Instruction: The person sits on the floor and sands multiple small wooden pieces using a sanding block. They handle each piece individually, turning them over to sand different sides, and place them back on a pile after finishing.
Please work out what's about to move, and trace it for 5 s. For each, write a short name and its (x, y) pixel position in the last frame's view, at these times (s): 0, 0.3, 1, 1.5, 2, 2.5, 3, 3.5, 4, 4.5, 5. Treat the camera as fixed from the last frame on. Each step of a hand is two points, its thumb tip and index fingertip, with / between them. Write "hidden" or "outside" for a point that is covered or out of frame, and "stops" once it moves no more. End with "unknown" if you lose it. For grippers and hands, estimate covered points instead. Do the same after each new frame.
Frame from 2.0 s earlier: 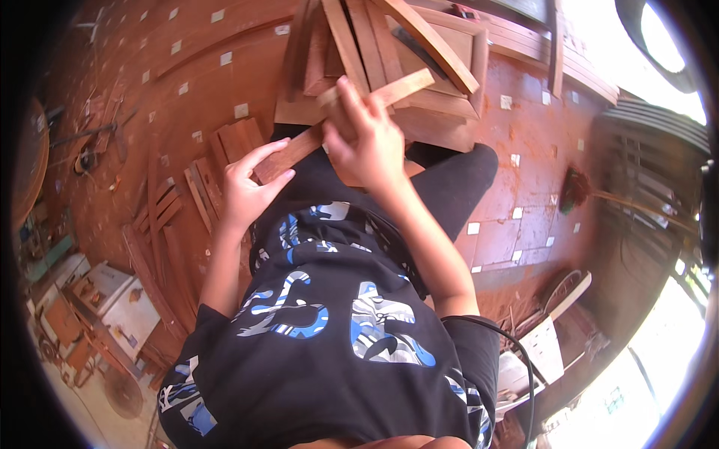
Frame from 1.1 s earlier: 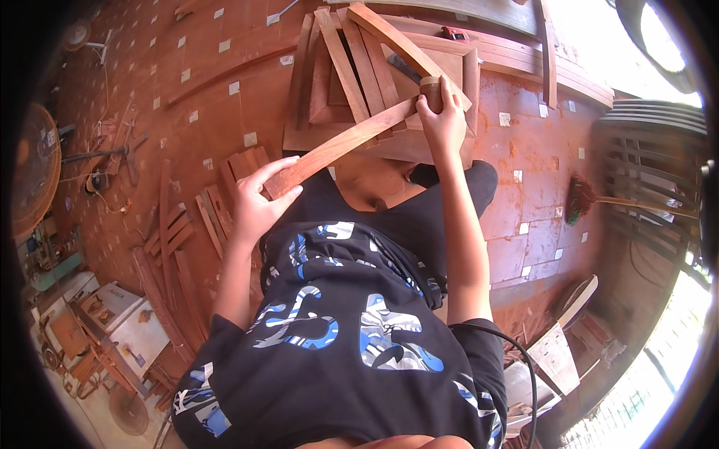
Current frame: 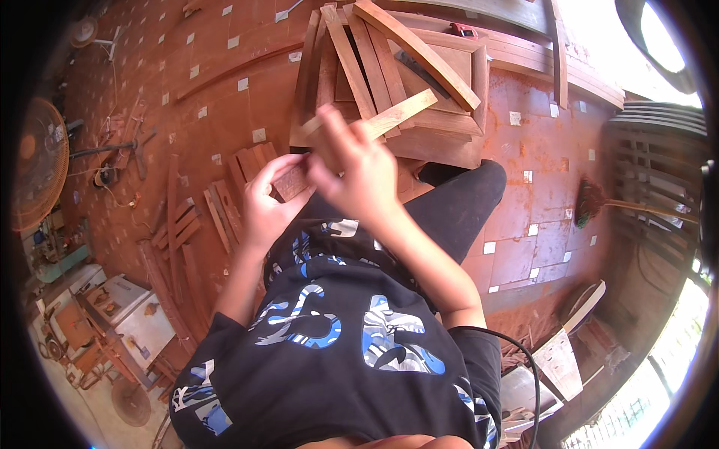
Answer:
narrow wooden strip: (364, 130) (348, 146) (360, 139) (365, 142) (378, 134) (372, 134) (377, 130) (370, 138) (368, 139) (374, 138) (359, 130)
small brown sanding block: (320, 137) (357, 113) (398, 116) (379, 136) (429, 95) (413, 90) (338, 144) (412, 103) (383, 126) (431, 109) (411, 111)
left hand: (314, 186)/(299, 158) (309, 190)/(285, 172) (303, 194)/(331, 160) (316, 198)/(331, 145) (329, 171)/(320, 172) (326, 169)/(325, 173) (326, 167)/(323, 175) (330, 167)/(326, 173) (330, 168)/(326, 175) (323, 172)/(319, 162) (322, 176)/(306, 151)
right hand: (318, 164)/(327, 110) (352, 133)/(365, 90) (388, 125)/(411, 92) (372, 148)/(384, 106) (416, 99)/(436, 69) (408, 101)/(423, 69) (335, 163)/(340, 114) (407, 115)/(423, 87) (378, 143)/(398, 103) (416, 119)/(449, 91) (398, 115)/(428, 89)

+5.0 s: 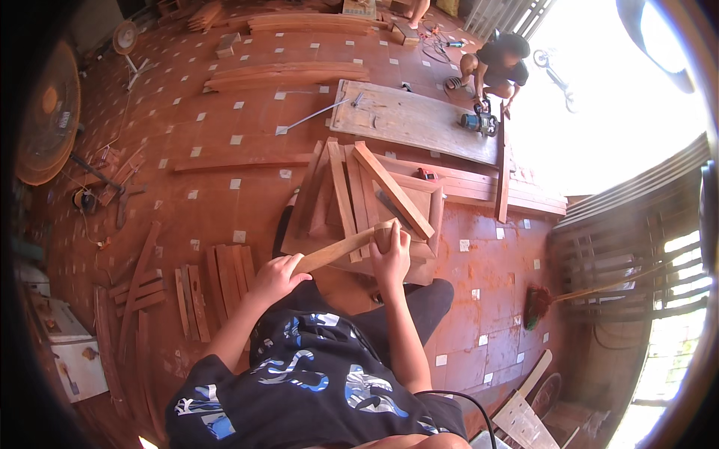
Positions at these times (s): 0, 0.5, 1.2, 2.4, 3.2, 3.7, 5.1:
small brown sanding block: (383, 237) (316, 245) (359, 234) (331, 243) (344, 239) (382, 228) (373, 238)
left hand: (310, 278)/(300, 256) (311, 277)/(304, 259) (326, 275)/(308, 263) (325, 272)/(309, 263) (327, 273)/(310, 263) (325, 274)/(307, 264) (333, 278)/(310, 271)
right hand: (373, 239)/(397, 221) (315, 258)/(321, 233) (354, 243)/(364, 220) (326, 251)/(336, 229) (340, 244)/(349, 225) (374, 232)/(388, 216) (365, 237)/(386, 215)

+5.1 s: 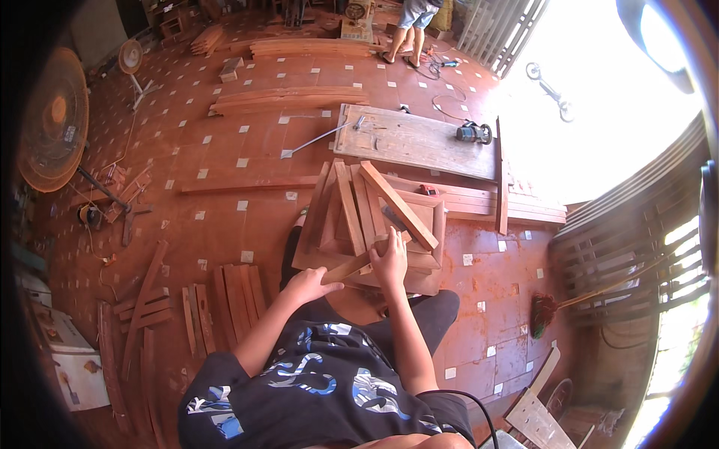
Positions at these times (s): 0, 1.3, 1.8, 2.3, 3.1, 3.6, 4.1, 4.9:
small brown sanding block: (381, 248) (380, 249) (379, 247) (378, 244) (361, 248) (402, 240) (370, 252) (370, 254)
left hand: (343, 287)/(321, 281) (342, 282)/(321, 283) (342, 277)/(322, 279) (342, 277)/(322, 278) (335, 263)/(323, 274) stops

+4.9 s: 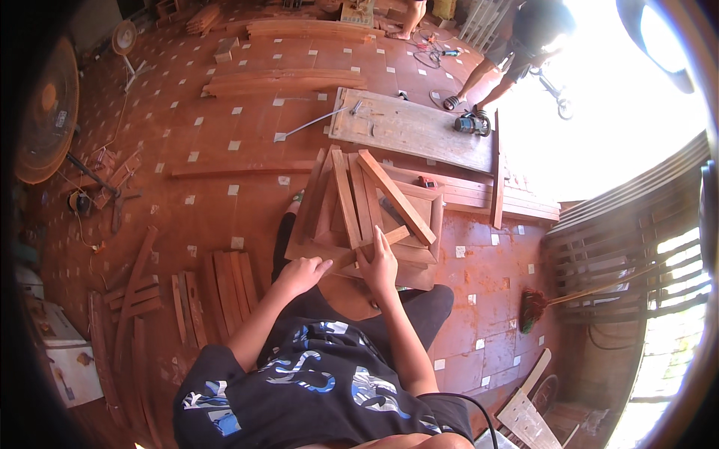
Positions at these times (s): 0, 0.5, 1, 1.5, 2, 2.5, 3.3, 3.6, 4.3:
small brown sanding block: (366, 251) (332, 254) (400, 235) (334, 254) (369, 243) (378, 235) (353, 246) (399, 225) (372, 241)
left hand: (330, 262)/(316, 271) (320, 255)/(316, 261) (319, 249)/(307, 265) (317, 252)/(307, 266) (319, 250)/(310, 265) (315, 252)/(305, 271) (312, 256)/(310, 266) (320, 262)/(314, 263) (297, 254)/(300, 264)
right hand: (360, 250)/(378, 225) (330, 257)/(341, 228) (391, 235)/(412, 213) (334, 258)/(347, 229) (364, 244)/(384, 221) (372, 237)/(393, 214) (348, 252)/(368, 225) (390, 228)/(413, 210) (365, 244)/(386, 219)

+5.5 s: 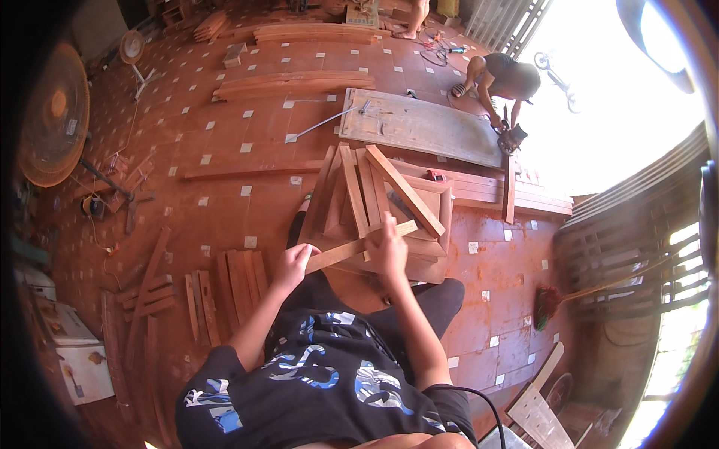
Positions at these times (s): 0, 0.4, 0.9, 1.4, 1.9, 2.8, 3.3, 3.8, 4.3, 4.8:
small brown sanding block: (374, 236) (326, 255) (411, 228) (328, 248) (381, 231) (410, 224) (335, 248) (404, 229) (334, 244) (385, 233)
left hand: (309, 244)/(318, 254) (302, 241)/(310, 254) (306, 239)/(313, 251) (303, 245)/(310, 255) (306, 243)/(313, 254) (311, 245)/(316, 256) (311, 249)/(310, 263) (313, 246)/(314, 258) (307, 247)/(312, 257) (327, 271)/(315, 269)
right hand: (371, 239)/(390, 212) (323, 264)/(336, 230) (401, 231)/(425, 209) (327, 255)/(344, 224) (374, 236)/(398, 211) (399, 224)/(424, 210) (330, 257)/(346, 224) (396, 228)/(420, 212) (328, 253)/(348, 225) (378, 234)/(401, 214)

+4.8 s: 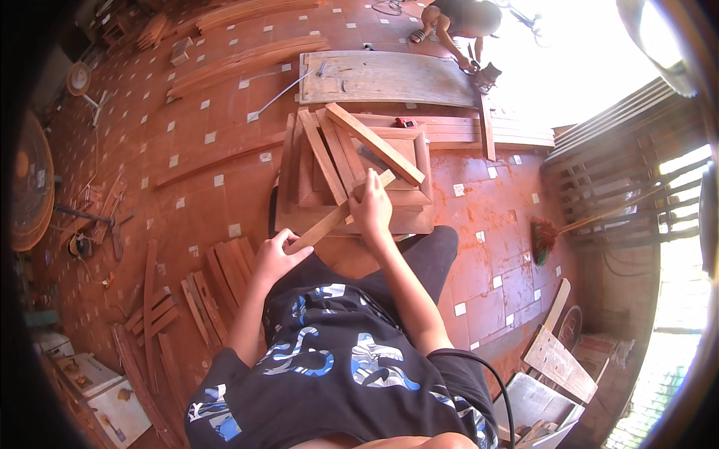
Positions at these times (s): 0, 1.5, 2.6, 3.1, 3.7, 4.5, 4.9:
narrow wooden strip: (340, 213) (344, 203) (332, 191) (336, 189) (337, 189) (342, 179) (355, 183)
small brown sanding block: (359, 192) (348, 199) (338, 181) (335, 190) (309, 205) (376, 191) (344, 181)
left hand: (307, 245)/(296, 246) (291, 225)/(298, 226) (266, 189)/(273, 204) (270, 196)/(280, 209) (270, 206)/(282, 219) (279, 175)/(282, 183) (291, 187)/(295, 196)
right hand: (352, 195)/(372, 169) (340, 206)/(357, 177) (336, 190)/(335, 160) (333, 198)/(343, 165) (309, 213)/(318, 178) (365, 195)/(386, 170) (339, 191)/(357, 161)

